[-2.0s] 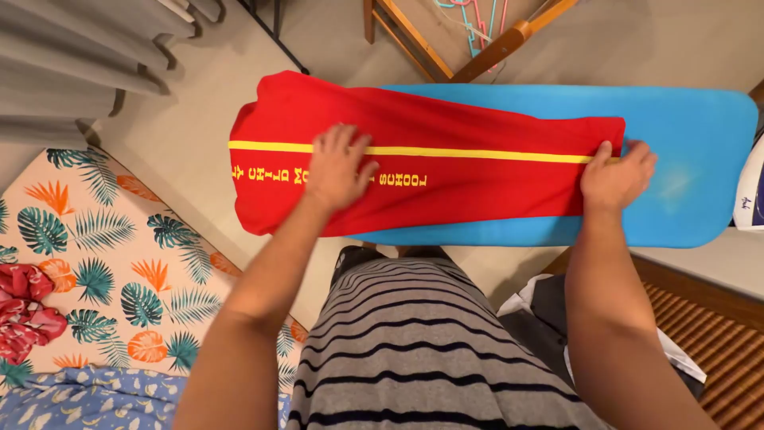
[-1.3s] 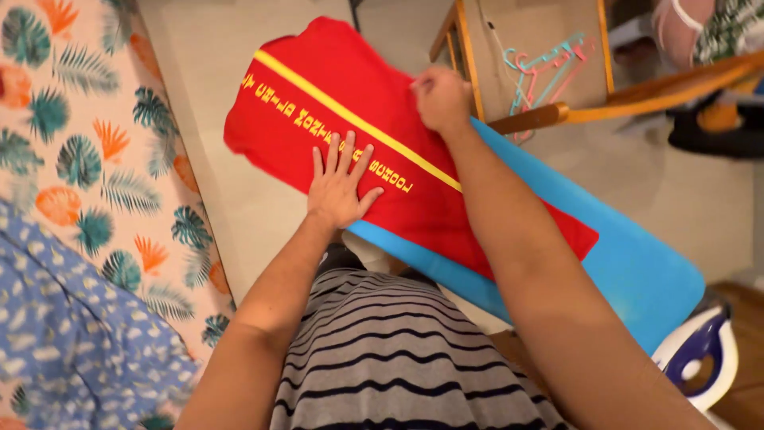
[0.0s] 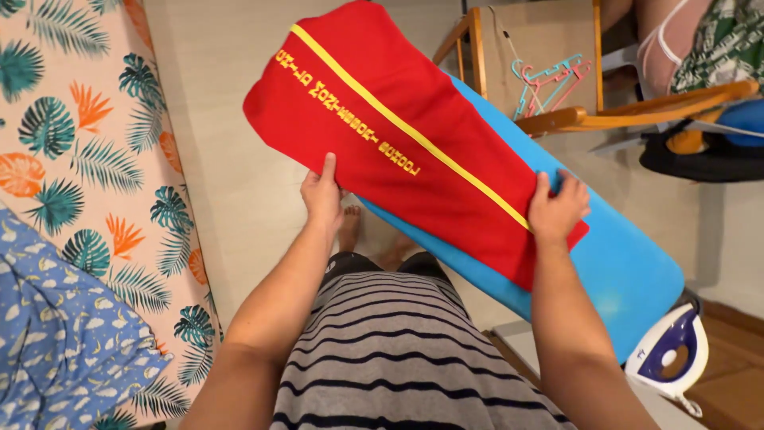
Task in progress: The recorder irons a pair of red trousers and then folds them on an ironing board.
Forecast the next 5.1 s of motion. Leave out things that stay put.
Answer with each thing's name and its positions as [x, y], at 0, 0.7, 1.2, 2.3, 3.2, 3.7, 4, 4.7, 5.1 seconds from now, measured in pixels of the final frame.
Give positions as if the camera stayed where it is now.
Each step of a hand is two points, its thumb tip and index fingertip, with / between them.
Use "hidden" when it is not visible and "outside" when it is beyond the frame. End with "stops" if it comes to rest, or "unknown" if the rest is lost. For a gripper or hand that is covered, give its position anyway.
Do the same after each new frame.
red trousers with yellow stripe: [400, 129] [434, 159] [459, 165] [484, 171] [478, 163] stops
left hand: [328, 154]/[334, 158] [506, 249]/[496, 247] [520, 276]/[513, 274] [451, 224]/[443, 217] [373, 99]/[370, 89] [423, 36]/[430, 16] [420, 47]/[429, 38] [452, 191]/[472, 147] [462, 279]/[490, 259]
right hand: [541, 176]/[561, 172] [553, 205]/[558, 212] [552, 223]/[559, 223] [489, 263]/[512, 208] [455, 198]/[491, 158] [466, 184]/[503, 158] [494, 192]/[535, 177] [506, 200]/[552, 187] [505, 253]/[546, 224]

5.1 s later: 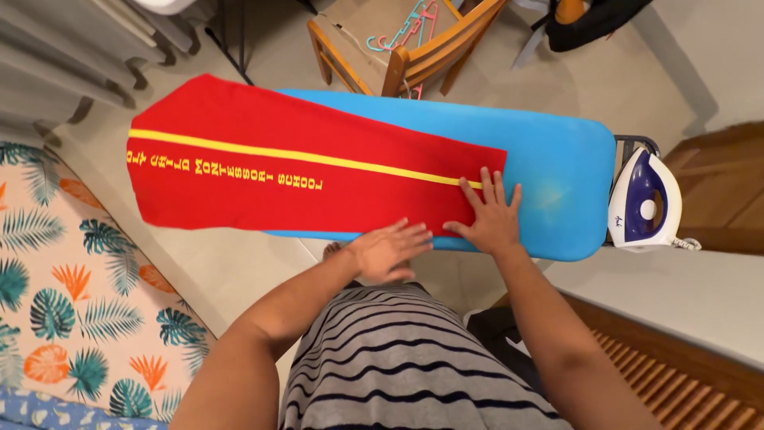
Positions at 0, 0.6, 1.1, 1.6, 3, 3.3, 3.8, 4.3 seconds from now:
white and purple iron: [645, 203] [645, 203] [645, 203] [645, 203] [644, 221] [578, 228] [484, 192] [468, 178]
left hand: [414, 277]/[431, 243] [271, 200]/[232, 173] [346, 245]/[338, 202] [318, 165]/[291, 123] [562, 231]/[569, 185] [450, 210]/[452, 179] [405, 220]/[400, 178] [398, 220]/[390, 169]
right hand: [444, 229]/[463, 182] [458, 221]/[477, 181] [375, 213]/[388, 168] [448, 192]/[477, 160] [648, 222]/[663, 223] [606, 233]/[574, 220] [512, 167]/[488, 172] [497, 153]/[470, 160]

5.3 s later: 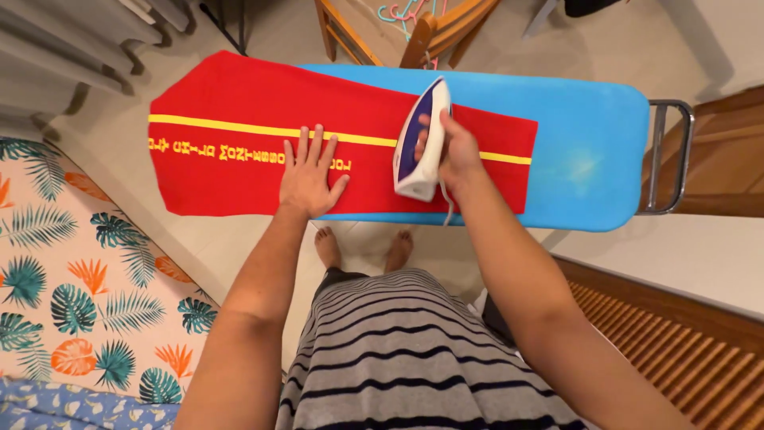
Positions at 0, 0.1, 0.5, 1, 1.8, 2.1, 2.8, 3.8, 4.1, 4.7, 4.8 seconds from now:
white and purple iron: [421, 143] [403, 172] [381, 157] [333, 158] [299, 117] [316, 116] [365, 170] [438, 159] [461, 165] [541, 182] [546, 177]
left hand: [346, 177]/[331, 135] [347, 177]/[333, 135] [334, 172]/[326, 134] [298, 166]/[283, 129] [283, 167]/[276, 135] [277, 175]/[269, 145] [321, 181]/[309, 141] [384, 178]/[383, 140] [410, 184]/[409, 144] [422, 182]/[417, 141] [422, 182]/[418, 141]
right hand: [446, 110]/[420, 119] [425, 152]/[402, 162] [412, 126]/[388, 136] [368, 127]/[347, 140] [328, 77]/[310, 95] [343, 78]/[326, 97] [389, 136]/[371, 150] [464, 125]/[439, 135] [481, 137]/[455, 146] [552, 162]/[524, 168] [561, 152]/[532, 158]

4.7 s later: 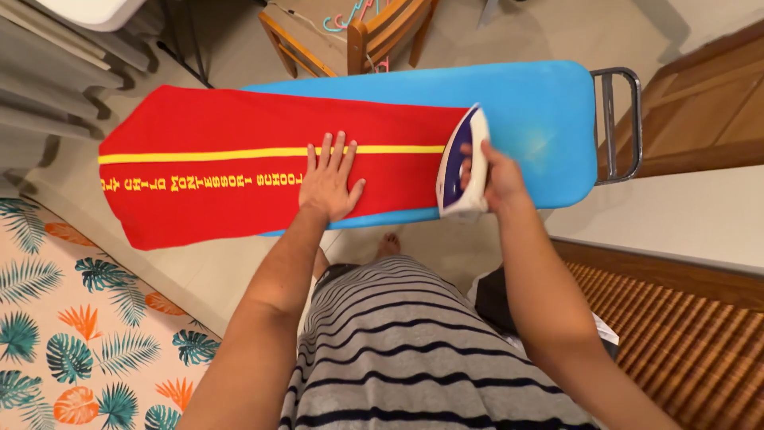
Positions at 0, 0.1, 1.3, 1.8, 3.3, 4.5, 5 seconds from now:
red trousers with yellow stripe: [281, 162] [281, 162] [281, 162] [253, 163] [277, 149] [294, 146] [294, 146]
white and purple iron: [463, 165] [467, 159] [400, 185] [312, 205] [275, 201] [374, 155] [434, 170]
left hand: [361, 183]/[350, 143] [362, 183]/[351, 143] [273, 215]/[274, 223] [199, 221]/[208, 221] [194, 217]/[203, 219] [337, 175]/[334, 143] [356, 179]/[344, 140]
right hand: [483, 144]/[459, 154] [491, 133]/[466, 143] [393, 170]/[388, 188] [298, 198]/[301, 214] [259, 191]/[265, 207] [385, 123]/[368, 137] [455, 142]/[433, 152]

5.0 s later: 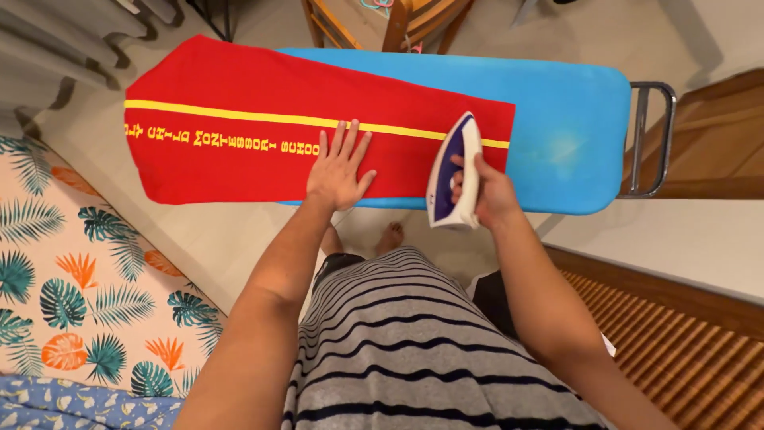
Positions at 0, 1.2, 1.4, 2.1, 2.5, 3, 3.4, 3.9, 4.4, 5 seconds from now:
red trousers with yellow stripe: [308, 129] [308, 129] [308, 129] [354, 146] [339, 115] stops
white and purple iron: [455, 174] [397, 143] [391, 128] [302, 115] [303, 126] [430, 152] [491, 152] [624, 153] [653, 135] [648, 130]
left hand: [373, 173]/[367, 131] [335, 94]/[333, 68] [311, 80]/[308, 63] [233, 56]/[235, 44] [239, 79]/[235, 53] [389, 171]/[391, 127] [431, 178]/[429, 128] [541, 168]/[550, 120] [592, 158]/[600, 112] [511, 137]/[510, 100]
right hand: [481, 149]/[456, 156] [416, 115]/[393, 126] [419, 98]/[394, 106] [305, 82]/[291, 97] [305, 100]/[290, 114] [459, 130]/[432, 136] [518, 131]/[491, 137] [648, 143]/[615, 145] [669, 114]/[641, 126] [524, 131]/[526, 138]

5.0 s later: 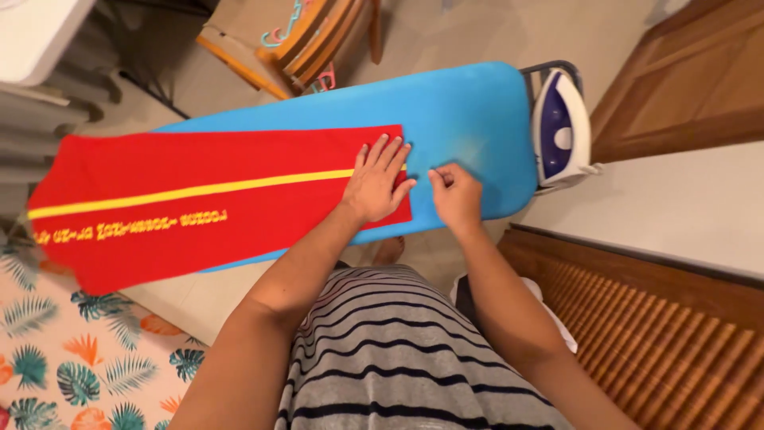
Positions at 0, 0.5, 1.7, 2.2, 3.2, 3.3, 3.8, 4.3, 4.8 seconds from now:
red trousers with yellow stripe: [217, 201] [192, 201] [67, 220] [24, 220] outside outside [17, 202] [99, 201] [164, 207]
left hand: [413, 183]/[405, 145] [286, 205]/[267, 176] [190, 247]/[113, 238] [24, 234]/outside outside outside outside outside [86, 159]/[65, 140]
right hand: [428, 172]/[435, 176] [392, 164]/[401, 165] [111, 197]/[110, 186] outside [88, 179]/[107, 177] [23, 219]/[35, 167] [170, 175]/[169, 112] [203, 135]/[217, 101] [408, 175]/[422, 178]

